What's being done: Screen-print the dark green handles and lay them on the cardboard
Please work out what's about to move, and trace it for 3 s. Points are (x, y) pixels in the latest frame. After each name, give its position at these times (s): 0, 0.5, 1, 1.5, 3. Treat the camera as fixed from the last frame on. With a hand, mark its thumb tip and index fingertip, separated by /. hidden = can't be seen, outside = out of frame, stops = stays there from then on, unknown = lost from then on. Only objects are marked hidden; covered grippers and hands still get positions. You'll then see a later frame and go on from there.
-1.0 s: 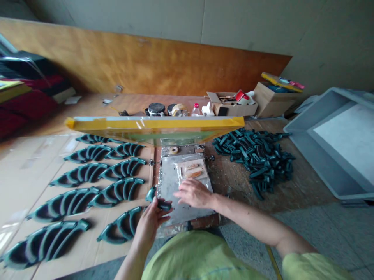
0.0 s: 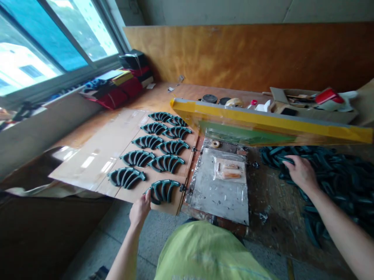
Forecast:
screen-printing frame with green mesh: (245, 130) (245, 130) (224, 176) (216, 183) (233, 126)
small ink-covered squeegee: (234, 136) (234, 136) (234, 136) (228, 157) hidden
dark green handle: (288, 161) (225, 169) hidden hidden (226, 165)
left hand: (153, 191)/(153, 198) (183, 139)/(187, 144) (184, 151)/(191, 155) (192, 176)/(190, 169) (200, 153)/(205, 155)
right hand: (284, 161)/(281, 158) (222, 165)/(218, 161) (253, 155)/(251, 150) (230, 161)/(229, 161) (228, 173)/(229, 171)

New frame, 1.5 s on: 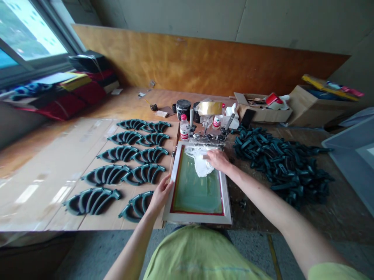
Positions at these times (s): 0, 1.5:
screen-printing frame with green mesh: (198, 184) (206, 128)
left hand: (174, 182)/(172, 176) (179, 157)/(185, 159)
right hand: (209, 161)/(208, 160) (209, 172)/(209, 170)

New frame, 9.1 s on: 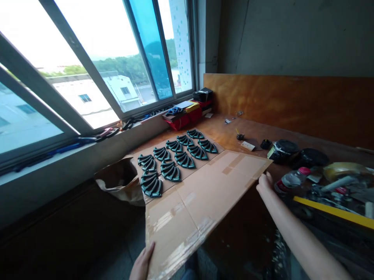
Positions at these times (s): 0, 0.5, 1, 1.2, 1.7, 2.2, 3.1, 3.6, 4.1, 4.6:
screen-printing frame with green mesh: (342, 224) (342, 224) (342, 224) (342, 224) (342, 224) outside outside outside outside outside
large flat cardboard sheet: (190, 187) (202, 185) (194, 178) (195, 178) (205, 185) stops
left hand: (153, 243)/(153, 243) (213, 249)/(209, 251) (228, 268)/(224, 273) (230, 272)/(227, 278) (268, 262)/(257, 258) (352, 216)/(332, 206) (300, 278)/(280, 251) (299, 276)/(275, 247) outside/(282, 252) (368, 233)/(347, 227)

